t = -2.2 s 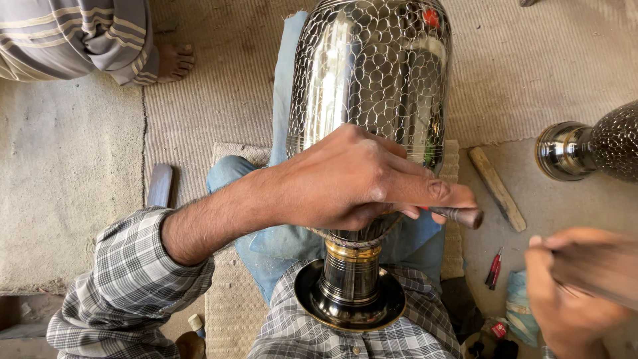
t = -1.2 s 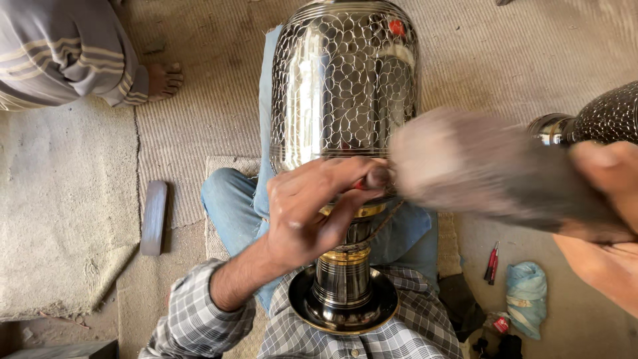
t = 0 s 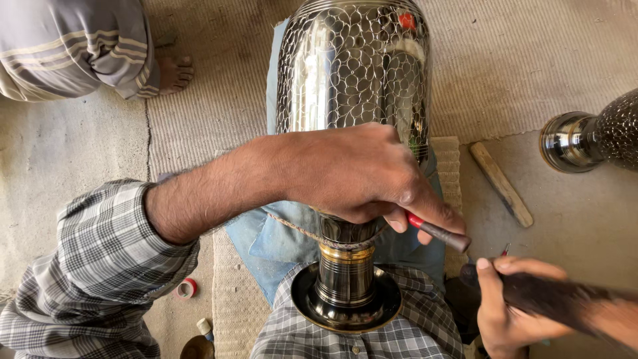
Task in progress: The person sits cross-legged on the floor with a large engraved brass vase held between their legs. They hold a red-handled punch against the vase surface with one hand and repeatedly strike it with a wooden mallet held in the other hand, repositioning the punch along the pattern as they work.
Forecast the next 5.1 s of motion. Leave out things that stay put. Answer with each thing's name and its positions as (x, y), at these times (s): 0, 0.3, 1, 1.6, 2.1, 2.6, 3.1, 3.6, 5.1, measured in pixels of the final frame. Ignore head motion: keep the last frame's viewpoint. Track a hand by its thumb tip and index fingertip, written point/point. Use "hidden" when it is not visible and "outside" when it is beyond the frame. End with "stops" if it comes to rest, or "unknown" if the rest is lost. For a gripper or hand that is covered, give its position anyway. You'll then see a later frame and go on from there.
red-handled metal punch: (435, 231) (429, 234) (444, 223) (442, 185) (394, 167) (390, 167) (386, 167) (382, 167) (458, 186)
dark wooden mallet: (563, 302) (561, 304) (550, 278) (552, 198) (505, 145) (452, 171) (384, 200) (498, 160) (535, 232)
left hand: (407, 235)/(467, 234) (400, 237)/(462, 240) (418, 228)/(482, 229) (391, 191)/(448, 165) (377, 176)/(395, 147) (342, 191)/(298, 170) (342, 201)/(321, 189) (388, 175)/(397, 147) (428, 197)/(486, 183)
right hand: (487, 258)/(542, 263) (478, 253)/(510, 251) (487, 251)/(503, 252) (516, 222)/(544, 203) (541, 173)/(572, 98) (588, 192)/(531, 125) (556, 197)/(437, 148) (566, 191)/(547, 106) (491, 232)/(506, 230)

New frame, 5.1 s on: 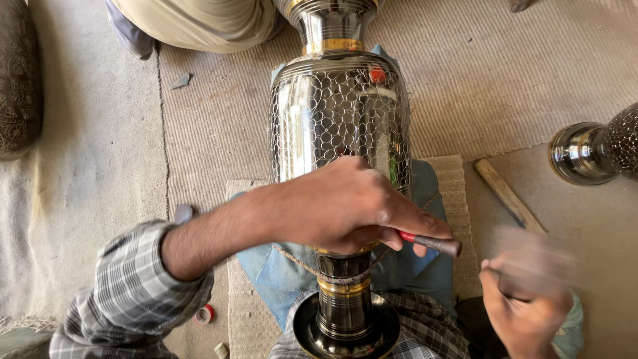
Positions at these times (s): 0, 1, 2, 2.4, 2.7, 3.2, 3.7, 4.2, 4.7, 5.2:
red-handled metal punch: (427, 241) (352, 219) (366, 204) (371, 198) (351, 186) (433, 228) (436, 244) (434, 275) (417, 245) (414, 225)
dark wooden mallet: (531, 267) (450, 192) (419, 195) (476, 170) (527, 205) (539, 293) (503, 274) (544, 341) (541, 324) (531, 265)
left hand: (400, 251)/(452, 239) (356, 216)/(363, 197) (336, 222)/(314, 219) (370, 210)/(367, 187) (364, 205)/(375, 180) (410, 249)/(464, 218) (406, 261)/(469, 237) (403, 274)/(466, 291) (386, 249)/(449, 253) (386, 231)/(441, 220)
right hand: (488, 266)/(501, 265) (538, 224)/(474, 164) (549, 204)/(443, 158) (541, 210)/(513, 130) (514, 247)/(537, 187) (437, 287)/(489, 252) (488, 296)/(534, 298) (474, 289)/(498, 293) (476, 286)/(486, 290) (479, 261)/(513, 247)

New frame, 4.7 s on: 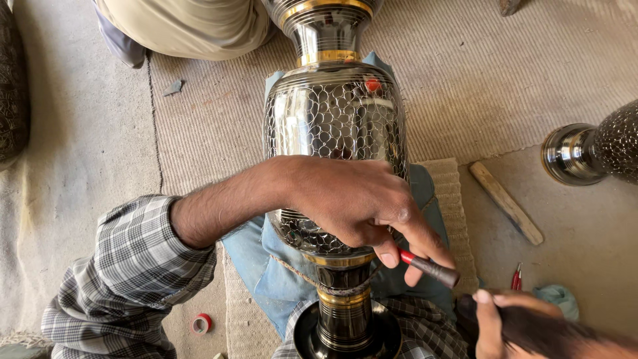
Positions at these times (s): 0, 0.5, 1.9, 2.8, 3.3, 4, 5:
red-handled metal punch: (427, 266) (424, 245) (347, 208) (406, 217) (362, 194) (316, 189) (337, 239)
dark wooden mallet: (548, 334) (538, 277) (475, 162) (511, 230) (506, 230) (423, 142) (482, 246)
left hand: (394, 270)/(461, 275) (394, 250)/(452, 240) (354, 218)/(343, 181) (373, 228)/(414, 203) (359, 219)/(379, 181) (326, 208)/(316, 171) (338, 244)/(335, 224)
right hand: (480, 295)/(492, 299) (484, 272)/(520, 259) (546, 188)/(553, 164) (514, 264)/(567, 228) (485, 258)/(537, 222) (487, 173)/(445, 110) (414, 283)/(439, 275)

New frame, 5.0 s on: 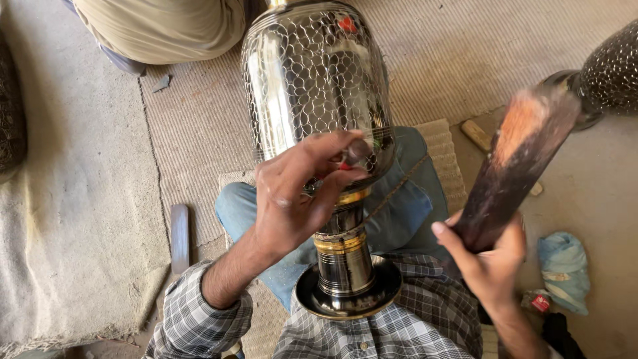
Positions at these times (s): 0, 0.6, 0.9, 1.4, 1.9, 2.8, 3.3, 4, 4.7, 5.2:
red-handled metal punch: (352, 157) (349, 162) (379, 169) (409, 189) (409, 206) (405, 216) (399, 213) (415, 194) (407, 180) (331, 151)
dark wooden mallet: (513, 170) (614, 165) (476, 169) (517, 209) (462, 217) (520, 230) (547, 273) (527, 237) (551, 232) (478, 163)
left hand: (353, 167)/(349, 132) (353, 172)/(349, 143) (370, 177)/(382, 143) (385, 199)/(434, 173) (384, 217)/(438, 199) (380, 223)/(433, 212) (373, 211)/(419, 201) (393, 209)/(446, 194) (374, 190)/(421, 158) (346, 161)/(332, 137)
right hand: (440, 225)/(468, 211) (519, 210)/(534, 192) (510, 215)/(545, 165) (463, 229)/(498, 212) (439, 234)/(476, 212) (454, 216)/(486, 203) (467, 223)/(493, 221) (459, 228)/(530, 222) (491, 216)/(531, 209) (485, 192)/(520, 143)

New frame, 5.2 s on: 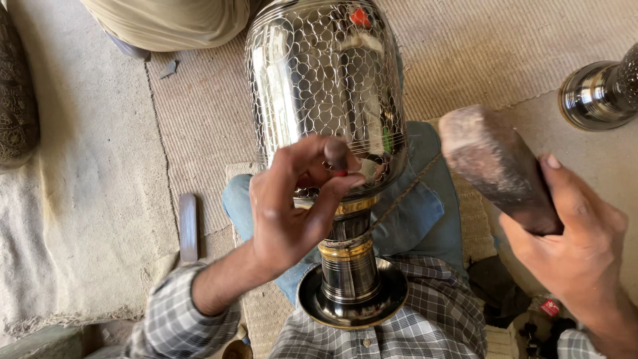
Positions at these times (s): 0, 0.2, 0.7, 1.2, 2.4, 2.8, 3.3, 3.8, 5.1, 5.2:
red-handled metal punch: (338, 160) (328, 171) (341, 167) hidden (423, 174) (425, 196) (423, 178) (419, 204) (321, 139) (321, 137)
dark wooden mallet: (501, 172) (512, 151) (464, 151) (422, 107) (581, 187) (568, 227) (490, 221) (547, 263) (522, 174) (535, 218)
left hand: (355, 170)/(340, 145) (347, 178)/(319, 162) (345, 172)/(332, 154) (343, 183)/(284, 155) (397, 190)/(440, 158) (392, 197)/(444, 184) (399, 196)/(441, 178) (395, 210)/(447, 204) (342, 146)/(345, 125) (339, 150)/(329, 119)
right hand: (506, 202)/(552, 154) (533, 198)/(564, 143) (557, 181)/(514, 120) (574, 143)/(493, 86) (511, 208)/(518, 200) (488, 214)/(504, 213) (462, 229)/(487, 213) (465, 229)/(501, 226) (447, 200)/(467, 176) (422, 213)/(443, 195)

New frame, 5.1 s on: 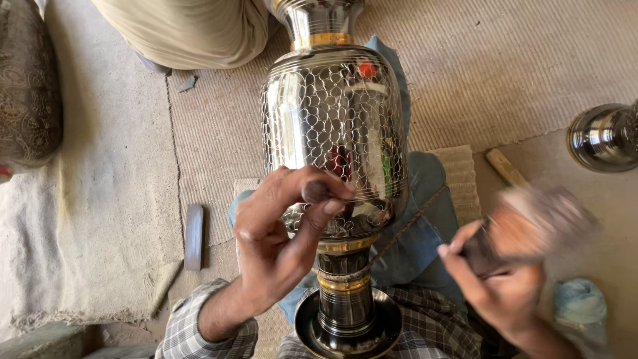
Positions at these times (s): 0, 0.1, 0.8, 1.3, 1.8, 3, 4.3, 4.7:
red-handled metal punch: (321, 193) (322, 190) (314, 199) (332, 194) (351, 189) (422, 223) (418, 208) (388, 182)
dark wooden mallet: (523, 231) (536, 274) (446, 124) (405, 164) (579, 59) (585, 248) (574, 228) (591, 183)
left hand: (342, 199)/(345, 183) (339, 202)/(330, 175) (340, 201)/(295, 179) (344, 206)/(334, 194) (364, 197)/(362, 170) (388, 231)/(442, 205) (391, 218)/(438, 193) (365, 201)/(391, 155)
right hand: (447, 248)/(468, 228) (422, 255)/(444, 240) (493, 184)/(532, 93) (511, 182)/(450, 133) (541, 200)/(537, 127) (499, 249)/(524, 230) (496, 237)/(518, 226) (526, 205)/(548, 193)

